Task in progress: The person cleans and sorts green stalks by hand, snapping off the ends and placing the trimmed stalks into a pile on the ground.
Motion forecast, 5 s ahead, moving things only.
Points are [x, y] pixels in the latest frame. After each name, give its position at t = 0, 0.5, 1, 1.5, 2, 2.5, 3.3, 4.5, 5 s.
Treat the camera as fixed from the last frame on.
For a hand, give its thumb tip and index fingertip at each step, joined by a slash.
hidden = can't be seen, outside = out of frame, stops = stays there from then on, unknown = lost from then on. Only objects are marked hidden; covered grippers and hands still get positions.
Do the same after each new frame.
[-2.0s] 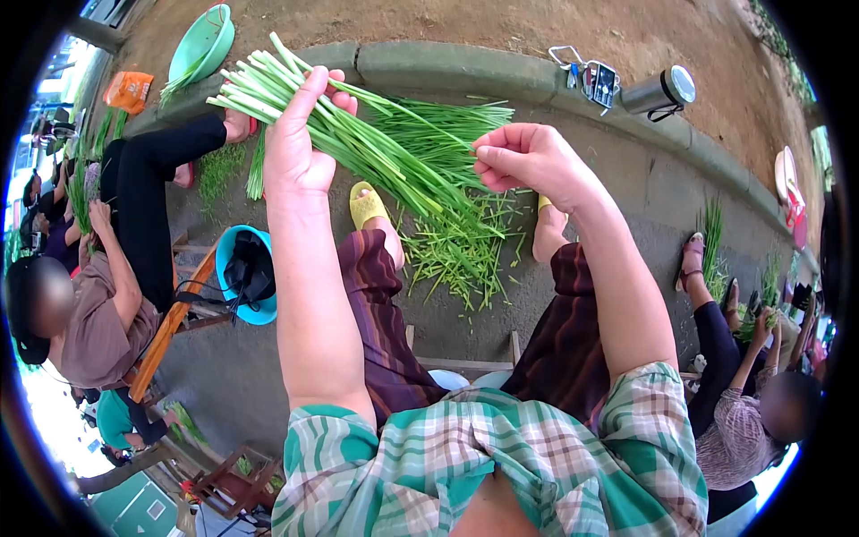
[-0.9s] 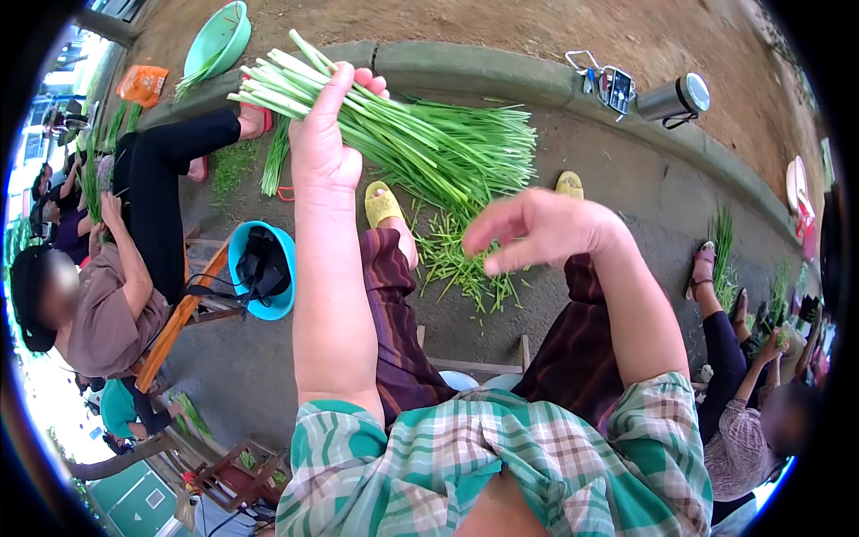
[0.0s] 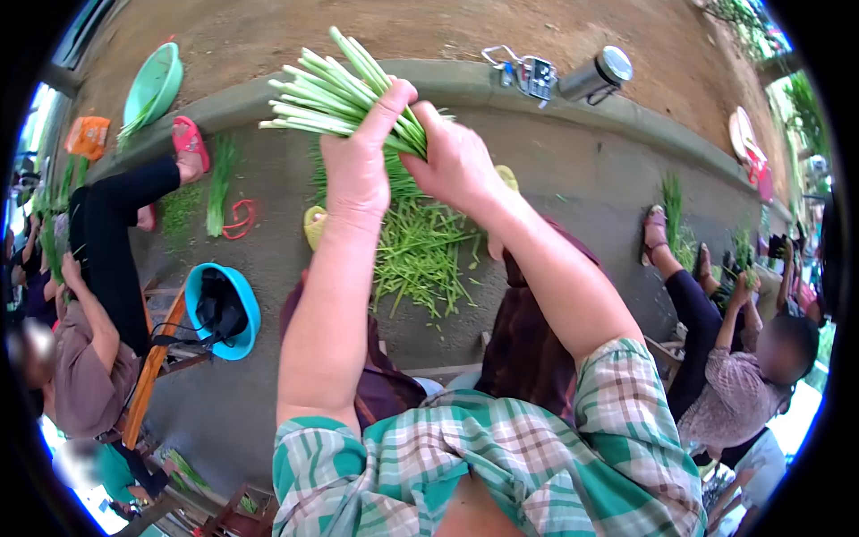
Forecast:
thick bunch of green stalks with pale ends: [383, 121] [606, 201] [565, 236] [546, 215] stops
thin bunch of green stalks: hidden hidden hidden hidden hidden hidden hidden [348, 190] [389, 172]
left hand: [396, 86]/[387, 78] [477, 156]/[470, 137] [485, 198]/[473, 168] [497, 230]/[495, 203] [478, 292]/[478, 260] [457, 297]/[457, 258] [453, 287]/[450, 263] [429, 178]/[421, 162] [347, 104]/[375, 106]
right hand: [407, 154]/[418, 123] [603, 217]/[610, 211] [557, 253]/[570, 253] [562, 197]/[567, 198] [451, 141]/[452, 140] [439, 162]/[439, 152] [429, 163]/[436, 162] [447, 134]/[447, 180] [424, 112]/[413, 122]

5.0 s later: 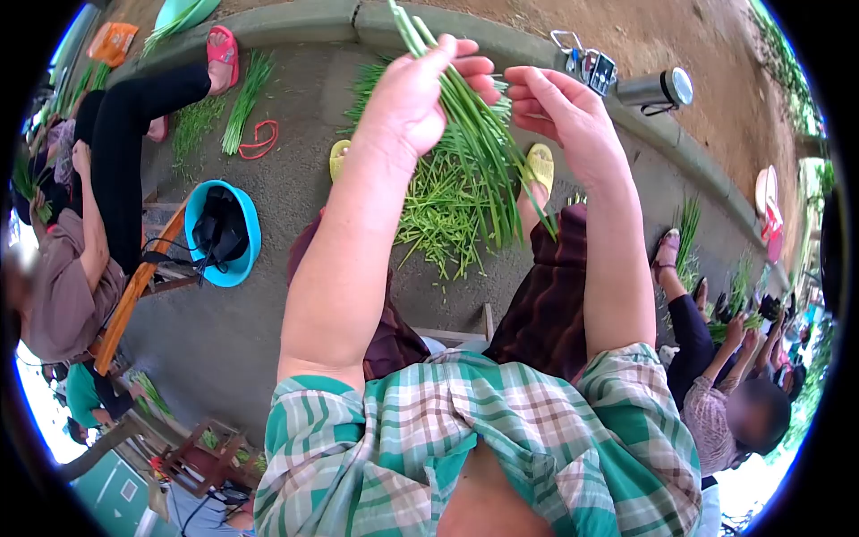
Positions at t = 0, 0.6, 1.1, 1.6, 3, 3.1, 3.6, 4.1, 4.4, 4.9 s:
thin bunch of green stalks: [472, 118] [409, 76] [411, 68] [393, 65] [415, 51] [411, 46] [418, 47] [431, 57] [397, 45] [379, 41]
left hand: [450, 36]/[474, 48] [321, 19]/[359, 11] [326, 16]/[363, 7] [305, 13]/[344, 1] outside outside outside outside outside [227, 40]/[255, 1]
right hand: [533, 70]/[512, 76] [542, 78]/[527, 80] [484, 93]/[484, 82] [492, 80]/[487, 72] [578, 54]/[567, 60] [573, 52]/[553, 56] [493, 85]/[482, 82] [488, 79]/[484, 87] [520, 72]/[512, 80] [480, 184]/[479, 173]

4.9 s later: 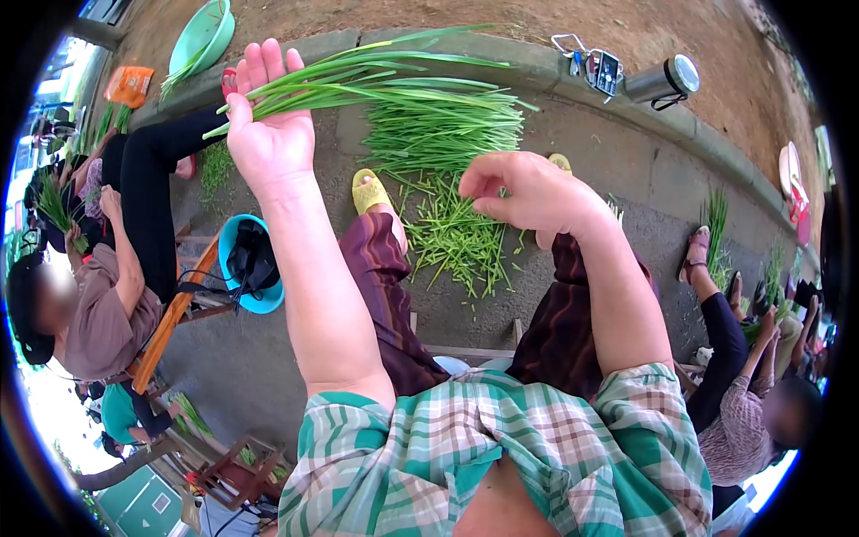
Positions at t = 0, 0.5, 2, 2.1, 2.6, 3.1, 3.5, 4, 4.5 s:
thin bunch of green stalks: [365, 81] [374, 77] [363, 78] [363, 78] [371, 96] [386, 132] [464, 156] [483, 166] [488, 175]
left hand: [227, 98]/[244, 61] [222, 102]/[236, 64] [211, 105]/[222, 77] [209, 107]/[222, 77] [207, 105]/[218, 77] [208, 94]/[221, 65] [453, 69]/[486, 80] [491, 84]/[520, 98] [496, 81]/[540, 121]
right hand: [474, 209]/[475, 197] [499, 109]/[499, 106] [513, 94]/[507, 99] [504, 100]/[497, 105] [523, 136]/[523, 134] [548, 88]/[534, 92] [517, 76]/[492, 86] [520, 87]/[502, 90] [518, 104]/[492, 97]

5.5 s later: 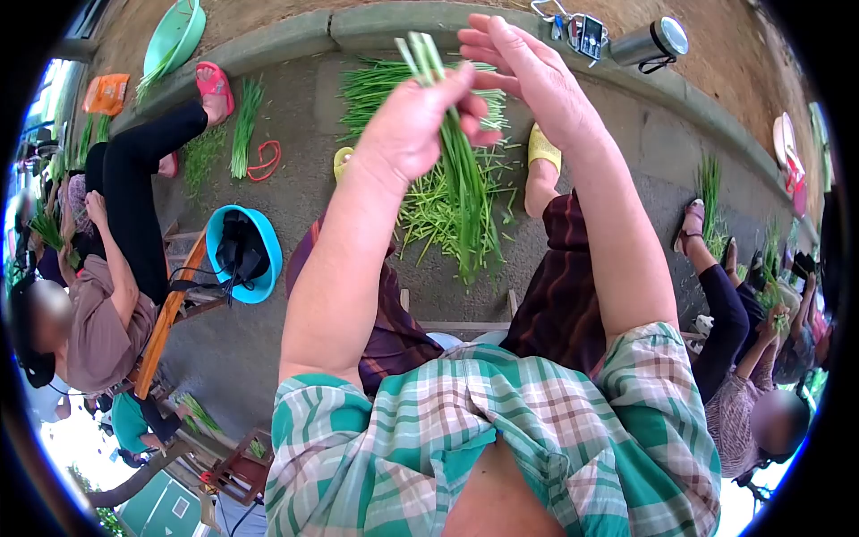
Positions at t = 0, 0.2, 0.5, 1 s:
thin bunch of green stalks: [459, 154] [421, 119] [430, 104] [427, 103]
left hand: [469, 66]/[490, 85] [369, 30]/[393, 37] [364, 23]/[387, 30] [364, 25]/[380, 26]
right hand: [496, 25]/[469, 25] [450, 77]/[437, 92] [431, 102]/[419, 118] [453, 63]/[421, 103]

